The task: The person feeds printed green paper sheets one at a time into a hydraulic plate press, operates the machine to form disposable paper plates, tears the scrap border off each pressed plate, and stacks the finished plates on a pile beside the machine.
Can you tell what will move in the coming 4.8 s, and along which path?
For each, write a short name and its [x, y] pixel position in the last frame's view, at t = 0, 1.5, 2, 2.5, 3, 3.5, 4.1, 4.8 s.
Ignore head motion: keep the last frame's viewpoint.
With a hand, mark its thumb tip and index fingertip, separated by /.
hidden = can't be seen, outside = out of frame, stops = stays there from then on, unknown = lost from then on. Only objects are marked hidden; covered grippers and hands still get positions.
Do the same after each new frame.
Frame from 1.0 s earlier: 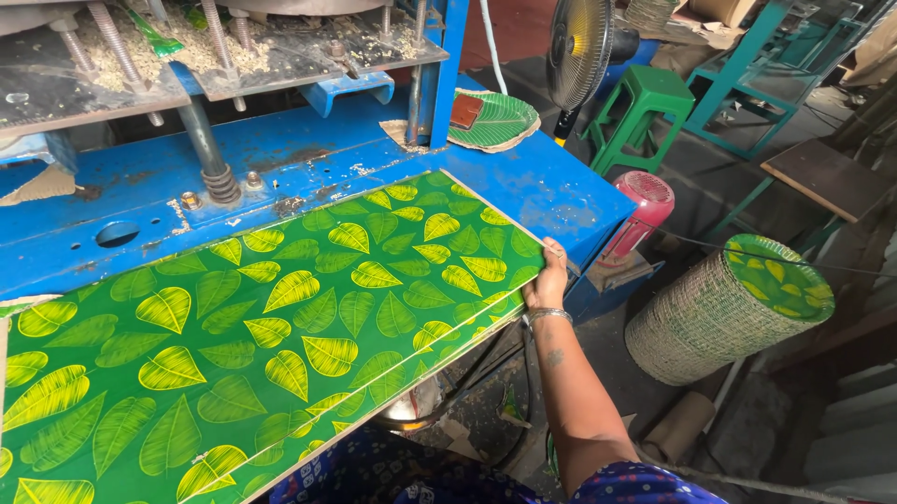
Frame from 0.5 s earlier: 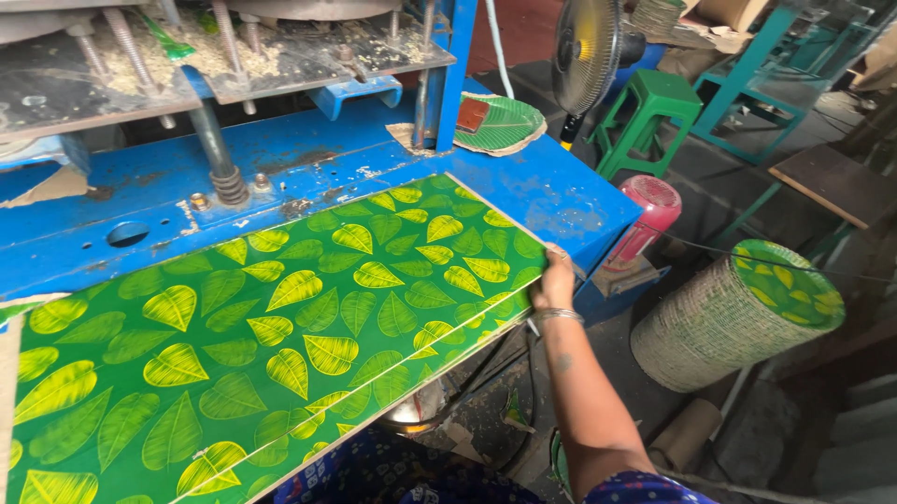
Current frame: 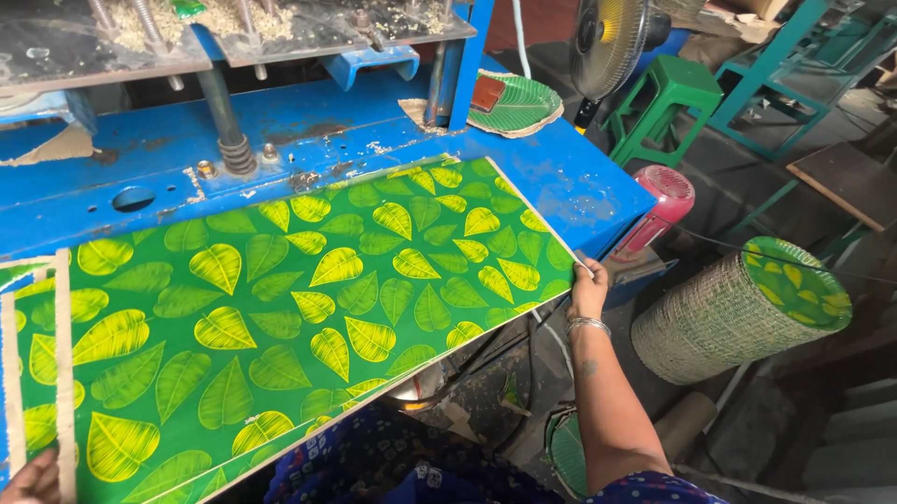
green leaf-print paper sheet: [320, 308] [352, 305] [342, 305] [342, 304] [364, 300] stops
green leaf-print paper plate: hidden hidden hidden hidden outside [33, 20] [38, 21] [30, 29]
left hand: [45, 459]/[58, 427] [140, 456]/[103, 447] [114, 453]/[96, 455] [115, 449]/[95, 449] [79, 403]/[48, 396] [52, 69]/[66, 67] [65, 91]/[78, 86] [59, 59]/[29, 52]
right hand: [581, 261]/[583, 257] [590, 264]/[591, 266] [585, 265]/[588, 265] [561, 245]/[574, 236] [443, 210]/[448, 196] [399, 170]/[403, 149] [369, 81]/[368, 72] outside/[415, 4]

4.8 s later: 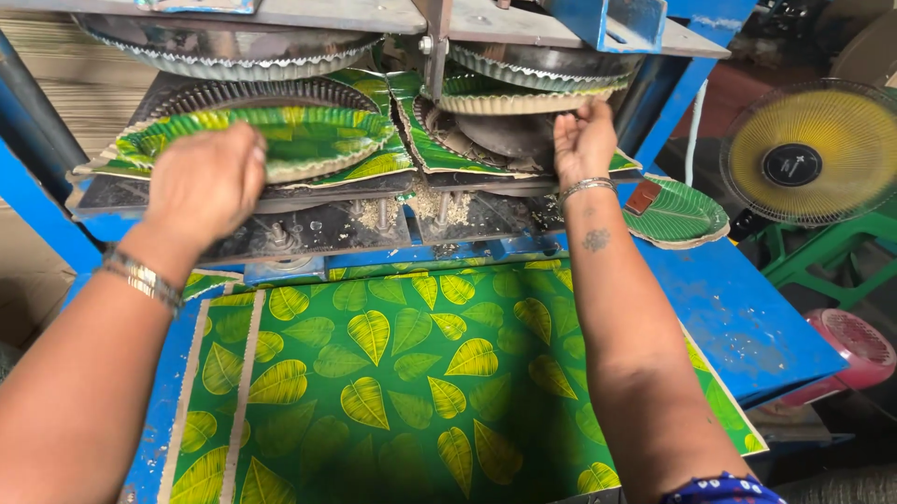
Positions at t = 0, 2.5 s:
green leaf-print paper sheet: [469, 385] [507, 371]
green leaf-print paper plate: [516, 95] outside
left hand: [272, 167]/[253, 159] outside

